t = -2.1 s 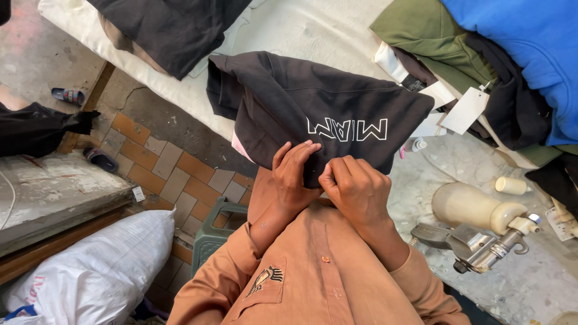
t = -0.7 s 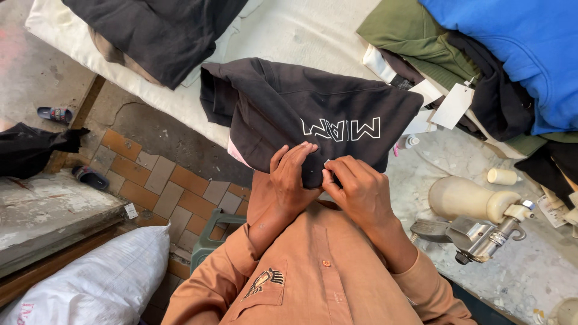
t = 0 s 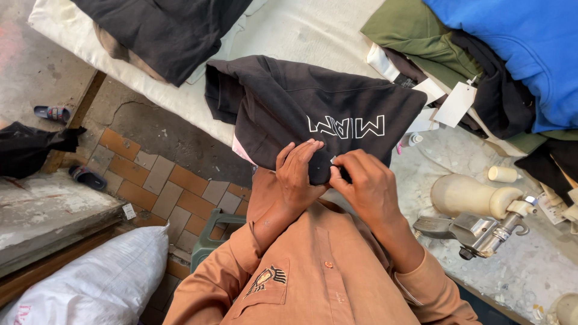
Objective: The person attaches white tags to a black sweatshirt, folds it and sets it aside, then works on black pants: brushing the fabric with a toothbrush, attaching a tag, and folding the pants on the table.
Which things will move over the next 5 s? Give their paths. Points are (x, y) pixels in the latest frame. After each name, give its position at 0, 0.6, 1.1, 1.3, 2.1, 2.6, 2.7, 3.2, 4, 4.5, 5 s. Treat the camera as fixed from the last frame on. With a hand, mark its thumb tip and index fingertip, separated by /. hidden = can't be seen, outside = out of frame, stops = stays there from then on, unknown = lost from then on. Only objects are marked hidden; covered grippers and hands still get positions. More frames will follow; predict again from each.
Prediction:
small white sticker tag: (333, 160) (341, 161) (341, 166) (341, 167) (340, 169) (337, 172) (336, 173) (331, 179) (334, 171) (341, 169) (334, 165)
left hand: (334, 165)/(317, 143) (340, 168)/(324, 144) (345, 170)/(330, 146) (346, 171)/(330, 145) (338, 175)/(326, 153) (339, 180)/(322, 156) (337, 179)/(323, 156) (333, 194)/(329, 166) (336, 183)/(331, 159) (346, 182)/(338, 153) (329, 168)/(332, 159)
right hand: (336, 168)/(341, 163) (359, 146)/(366, 144) (342, 165)/(343, 149) (345, 174)/(339, 156) (343, 169)/(344, 168) (342, 182)/(346, 178) (348, 170)/(349, 170) (338, 179)/(333, 158) (338, 170)/(342, 150) (345, 177)/(353, 165) (331, 178)/(338, 159)

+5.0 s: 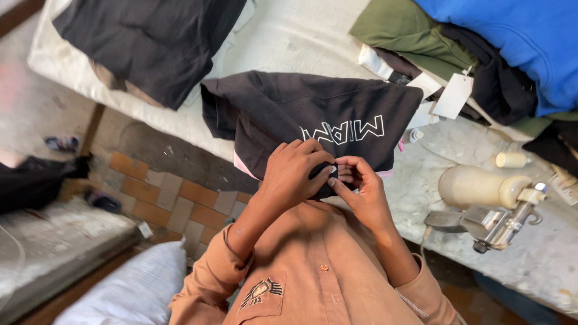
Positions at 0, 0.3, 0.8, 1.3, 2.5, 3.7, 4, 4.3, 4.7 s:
black sweatshirt with MIAMI lettering: (309, 120) (312, 120) (313, 114) (309, 120) (310, 117) (315, 112) stops
small white sticker tag: (332, 169) (326, 169) (316, 168) (306, 168) hidden hidden hidden hidden (317, 154)
left hand: (328, 172)/(329, 163) (315, 162)/(313, 159) (312, 164)/(308, 155) (304, 167)/(303, 162) (312, 159)/(310, 155) (325, 149)/(319, 145) (322, 149)/(316, 144) (319, 157)/(312, 151) (314, 144)/(317, 141)
right hand: (331, 181)/(336, 162) (311, 178)/(320, 159) (315, 163)/(310, 145) (312, 163)/(310, 158) (319, 161)/(321, 155) (333, 153)/(334, 146) (327, 154)/(327, 146) stops

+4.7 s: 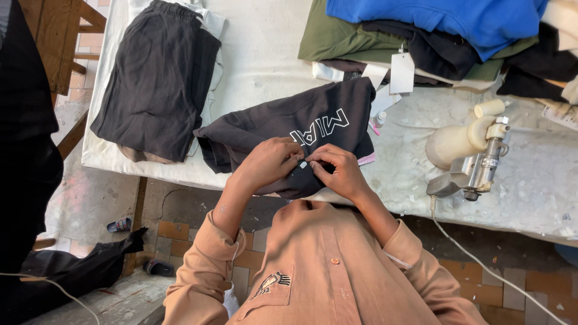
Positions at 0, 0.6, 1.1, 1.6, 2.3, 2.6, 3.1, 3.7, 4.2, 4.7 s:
small white sticker tag: (303, 165) (308, 161) (312, 159) (313, 158) (314, 156) (314, 156) (315, 156) (313, 159) hidden hidden
left hand: (298, 158)/(300, 155) (295, 143)/(310, 139) (310, 146)/(317, 141) (313, 147)/(318, 141) (314, 144)/(317, 137) (314, 144)/(318, 135) (313, 146)/(315, 139) (310, 148)/(312, 140) (308, 163)/(307, 158) (302, 169)/(300, 165)
right hand: (312, 164)/(309, 159) (315, 161)/(322, 156) (315, 159)/(322, 150) (321, 154)/(321, 149) (319, 157)/(319, 145) (321, 154)/(325, 142) (319, 155)/(318, 141) (322, 157)/(325, 140) (320, 171)/(319, 164) (383, 148)/(387, 146)

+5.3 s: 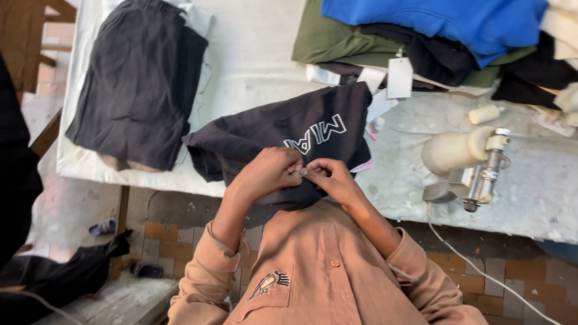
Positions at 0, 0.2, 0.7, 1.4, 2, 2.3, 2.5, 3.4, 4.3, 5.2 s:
small white sticker tag: (303, 172) (298, 178) (298, 178) (297, 179) (298, 179) hidden hidden hidden (283, 198) hidden
left hand: (297, 178)/(291, 170) (289, 177)/(291, 166) (295, 181)/(294, 175) (294, 182)/(290, 178) (296, 178)/(287, 177) (294, 180)/(285, 171) (292, 181)/(284, 174) (286, 183)/(286, 175) (280, 207)/(276, 201) (238, 227)/(238, 217)
right hand: (303, 171)/(304, 176) (302, 173)/(302, 176) (306, 181)/(310, 167) (303, 180)/(314, 169) (300, 179)/(304, 170) (299, 176)/(302, 167) (299, 177)/(296, 169) (289, 175)/(295, 173) (289, 168)/(295, 170) (318, 211)/(323, 163)

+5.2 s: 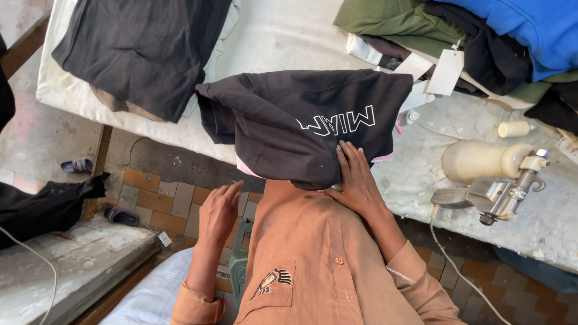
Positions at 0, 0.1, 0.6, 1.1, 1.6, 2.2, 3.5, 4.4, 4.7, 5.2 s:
black sweatshirt with MIAMI lettering: (305, 122) (305, 121) (309, 121) (303, 120) (303, 120) (304, 111) (306, 91) stops
spray gun with cream bottle: (492, 178) (492, 178) (492, 178) (492, 178) (488, 170) (528, 201) (360, 265) (361, 252) stops
left hand: (237, 194)/(239, 183) (236, 195)/(242, 189) (247, 195)/(253, 183) (241, 192)/(243, 180) (235, 205)/(245, 186) (328, 149)/(307, 123) (341, 132)/(330, 95) (332, 126)/(318, 95) (331, 138)/(321, 105) (329, 135)/(318, 102)
right hand: (322, 191)/(339, 144) (323, 191)/(342, 150) (329, 187)/(342, 181) (417, 212)/(430, 219) (459, 164)/(475, 161) (479, 195)/(501, 192) (348, 252)/(357, 251) (343, 244)/(353, 241) stops

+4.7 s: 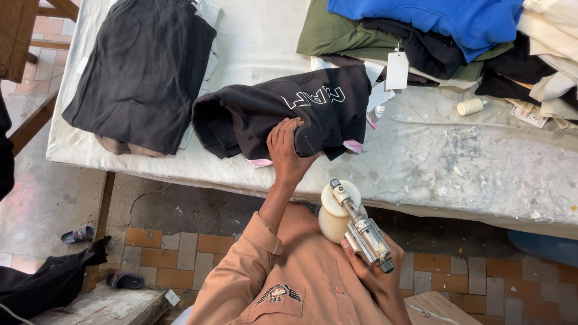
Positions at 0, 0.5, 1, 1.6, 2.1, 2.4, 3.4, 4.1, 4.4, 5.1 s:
spray gun with cream bottle: (352, 224) (355, 227) (359, 232) (368, 236) (391, 228) (383, 222) (360, 215) (358, 220) (368, 218) (366, 223)
left hand: (315, 151)/(299, 123) (312, 149)/(295, 120) (310, 147)/(289, 118) (313, 152)/(285, 122) (303, 144)/(298, 137) (310, 146)/(304, 139) (304, 160)/(307, 139) stops
right hand: (344, 241)/(353, 235) (347, 245)/(356, 236) (352, 249)/(361, 241) (356, 255)/(366, 254) (379, 247)/(390, 241) (372, 242)/(384, 236) (357, 231)/(368, 227) (355, 236)/(363, 227) (361, 235)/(370, 225) (362, 239)/(369, 232)

